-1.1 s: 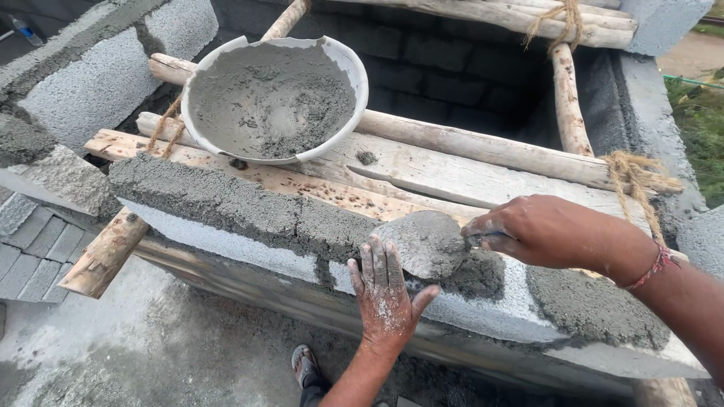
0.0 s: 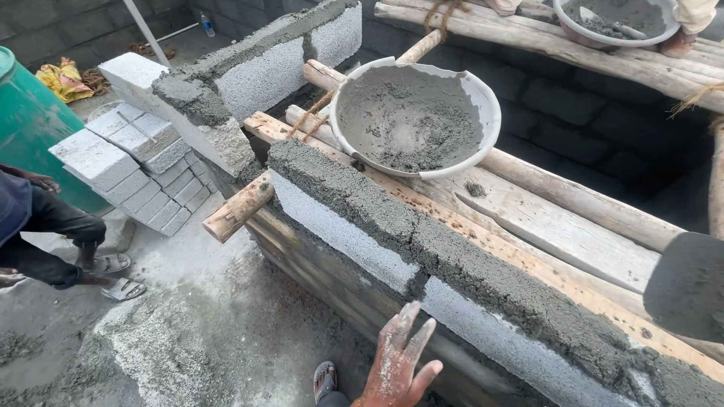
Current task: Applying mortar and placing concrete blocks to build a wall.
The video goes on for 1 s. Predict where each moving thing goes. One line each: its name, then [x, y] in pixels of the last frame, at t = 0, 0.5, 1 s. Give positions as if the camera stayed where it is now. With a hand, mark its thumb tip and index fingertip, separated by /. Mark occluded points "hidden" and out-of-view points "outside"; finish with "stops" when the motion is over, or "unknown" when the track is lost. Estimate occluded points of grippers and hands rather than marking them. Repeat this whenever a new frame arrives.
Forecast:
metal trowel with blue handle: hidden [450, 197] [507, 273]
left hand: [438, 363]/[429, 322] [315, 331]/[316, 312] [243, 241]/[256, 228]

